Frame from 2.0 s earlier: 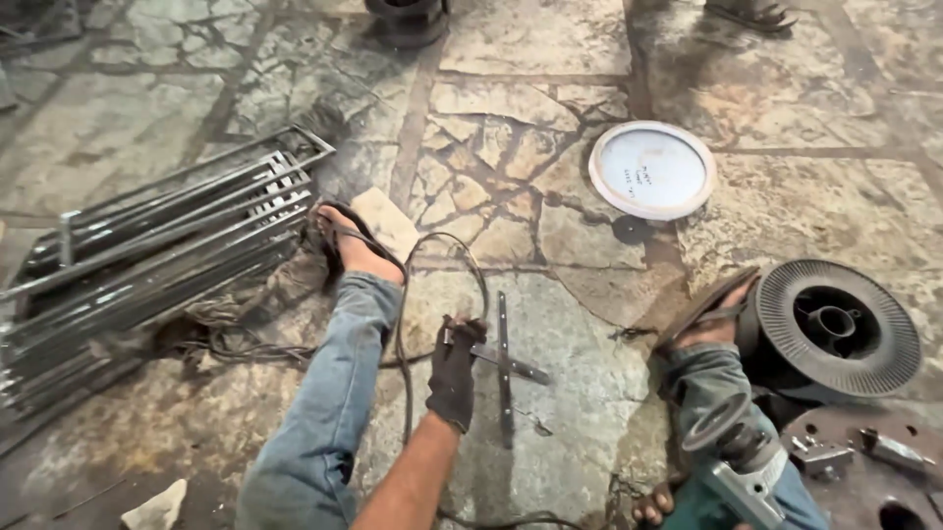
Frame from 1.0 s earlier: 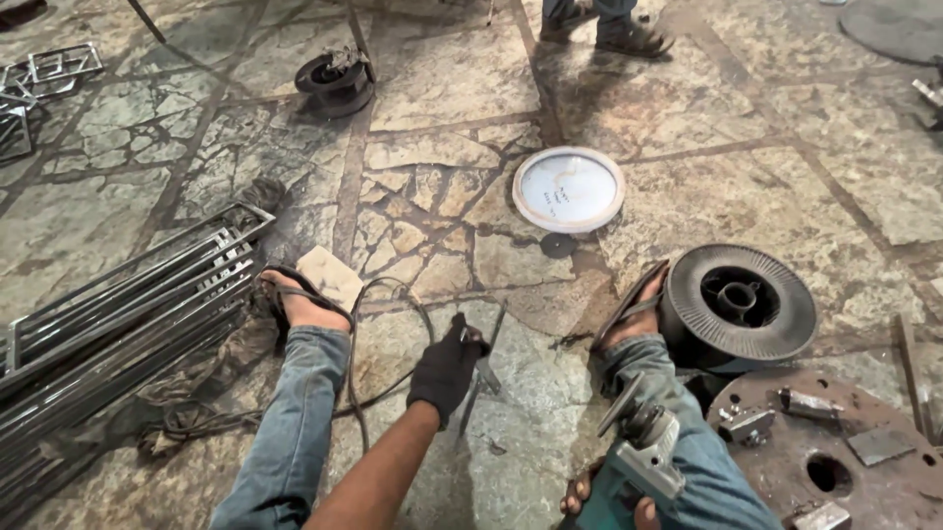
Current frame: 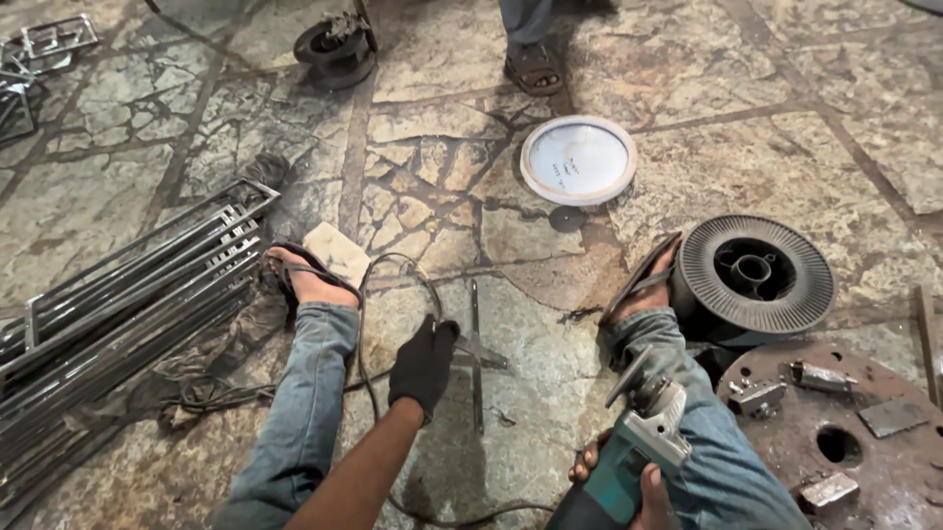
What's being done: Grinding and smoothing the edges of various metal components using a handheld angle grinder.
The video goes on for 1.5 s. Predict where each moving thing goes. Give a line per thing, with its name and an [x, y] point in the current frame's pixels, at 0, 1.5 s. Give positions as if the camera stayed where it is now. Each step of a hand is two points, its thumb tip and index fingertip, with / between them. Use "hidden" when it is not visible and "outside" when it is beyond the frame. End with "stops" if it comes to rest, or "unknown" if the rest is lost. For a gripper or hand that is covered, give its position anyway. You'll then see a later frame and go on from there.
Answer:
teal angle grinder with blue disc: [626, 456] [640, 441]
cross-shaped metal bracket: [476, 353] [418, 215]
left hand: [450, 327]/[436, 319] [315, 183]/[329, 184]

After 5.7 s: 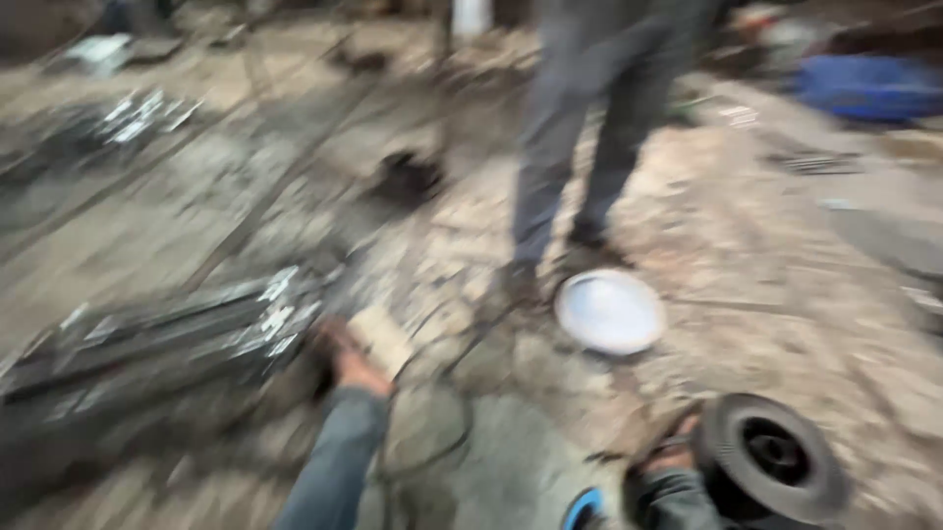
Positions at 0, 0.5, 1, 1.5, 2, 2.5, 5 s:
cross-shaped metal bracket: hidden hidden hidden hidden hidden [526, 507] [605, 331]

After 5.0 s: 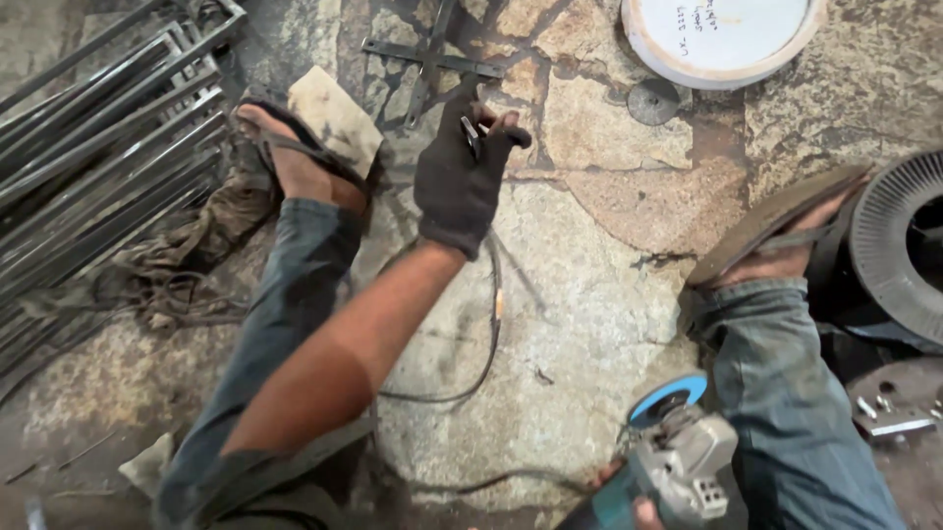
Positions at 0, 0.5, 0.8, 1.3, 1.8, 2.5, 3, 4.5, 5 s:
teal angle grinder with blue disc: [663, 478] outside outside outside outside outside outside outside outside
cross-shaped metal bracket: [474, 135] [518, 422] [522, 444] [522, 444] [522, 444] [522, 444] [522, 444] [522, 444] [544, 411]
black power cord: [497, 306] [497, 306] [497, 306] [497, 331] [496, 350] [398, 403] [407, 431] [347, 448] [347, 448]
left hand: [518, 125]/[495, 114] [580, 408]/[607, 383] [510, 384]/[507, 348] [397, 376]/[363, 347] [479, 410]/[473, 395] [470, 429]/[458, 400] outside [519, 356]/[478, 344] [557, 296]/[504, 301]
right hand: [647, 514]/[647, 467] outside/[660, 514] outside/[666, 525] outside/[647, 493] outside/[641, 497] outside/[637, 496] outside/[648, 503] outside/[649, 500] outside/[662, 499]

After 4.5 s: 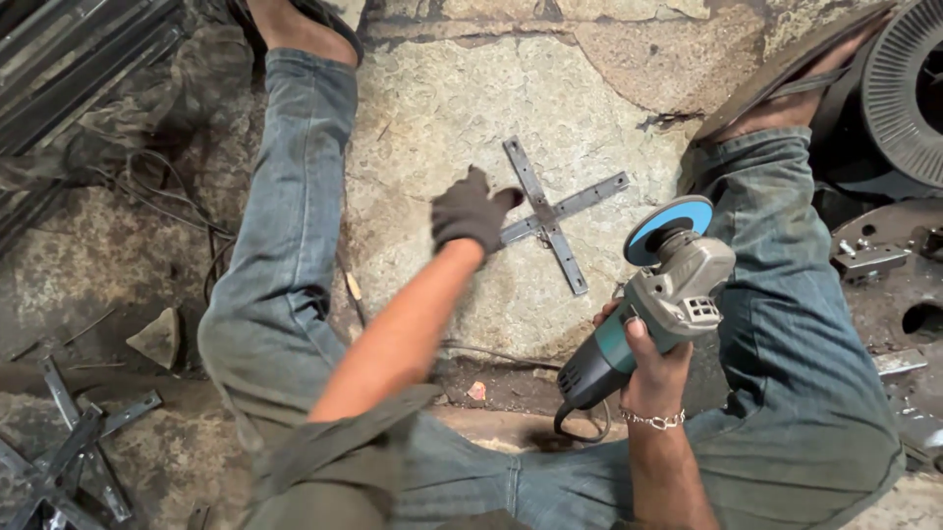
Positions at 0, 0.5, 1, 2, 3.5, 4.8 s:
teal angle grinder with blue disc: [644, 321] [653, 316] [652, 319] [660, 283] [638, 311] [662, 327]
cross-shaped metal bracket: [545, 216] [550, 205] [496, 185] [470, 211] [446, 223] [431, 217]
left hand: [518, 196]/[477, 192] [555, 142]/[502, 154] [515, 167]/[523, 140] [558, 228]/[543, 193] [545, 224]/[528, 197] [525, 208]/[522, 189]
right hand: [626, 323]/[636, 294] [635, 326]/[648, 294] [633, 324]/[647, 290] [637, 277]/[644, 269] [601, 307]/[618, 308] [638, 324]/[644, 319]

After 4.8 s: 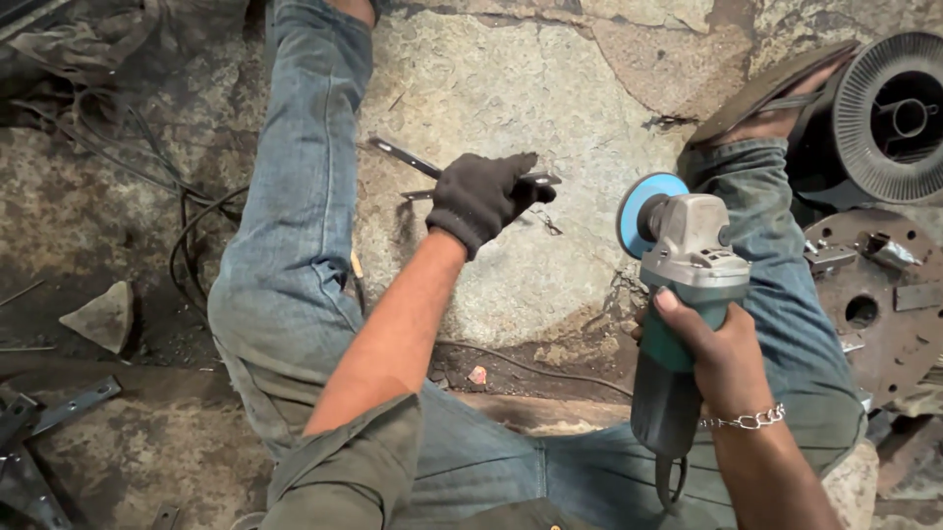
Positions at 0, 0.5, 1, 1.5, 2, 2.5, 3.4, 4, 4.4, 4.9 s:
teal angle grinder with blue disc: [682, 302] [632, 295] [640, 295] [624, 265] [627, 271] [632, 266] [685, 269] [629, 280] [619, 283] [624, 273]
left hand: [538, 183]/[532, 164] [561, 187]/[542, 186] [549, 195]/[543, 185] [543, 193]/[540, 181] [541, 198]/[541, 185] [550, 198]/[538, 186] [530, 165]/[537, 150] [525, 186]/[522, 188] [521, 192]/[519, 193] [521, 197]/[519, 199]
right hand: [664, 299]/[660, 295] [607, 290]/[609, 294] [609, 307]/[623, 298] [583, 290]/[618, 262] [586, 287]/[611, 267] [597, 286]/[610, 279] [657, 264]/[664, 261] [598, 284]/[610, 285] [591, 283]/[605, 287] [590, 277]/[608, 285]

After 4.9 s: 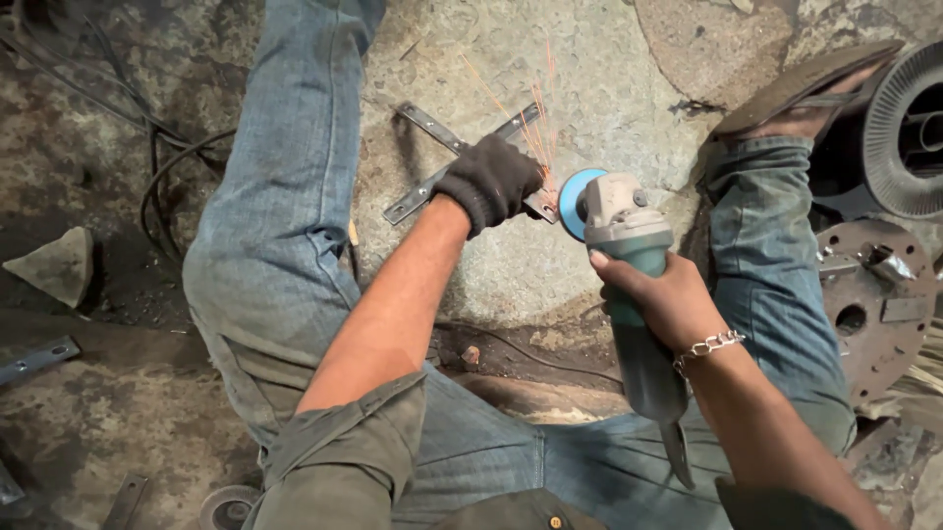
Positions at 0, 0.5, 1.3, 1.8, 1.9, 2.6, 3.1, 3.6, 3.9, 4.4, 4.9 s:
teal angle grinder with blue disc: [631, 268] [664, 284] [663, 292] [644, 284] [646, 281] [664, 297] [649, 291] [656, 292] [665, 285] [686, 301] [646, 278]
cross-shaped metal bracket: [471, 159] [487, 136] [481, 156] [487, 161] [488, 161] [496, 168] [496, 168] [498, 170] [500, 167] [498, 164] [494, 160]
left hand: [527, 181]/[524, 182] [545, 154]/[552, 126] [548, 161]/[539, 159] [570, 166]/[549, 155] [570, 169]/[551, 154] [571, 175]/[549, 163] [574, 176]/[551, 164] [578, 176]/[557, 164] [579, 175]/[559, 159] [563, 168]/[551, 167] [560, 168]/[552, 168]
right hand: [598, 270]/[611, 279] [640, 276]/[642, 283] [632, 296]/[640, 292] [610, 293]/[624, 288] [611, 291]/[624, 286] [632, 300]/[642, 298] [618, 295]/[632, 291] [628, 292]/[639, 292] [634, 280]/[641, 286] [662, 293]/[661, 298] [606, 290]/[642, 272]

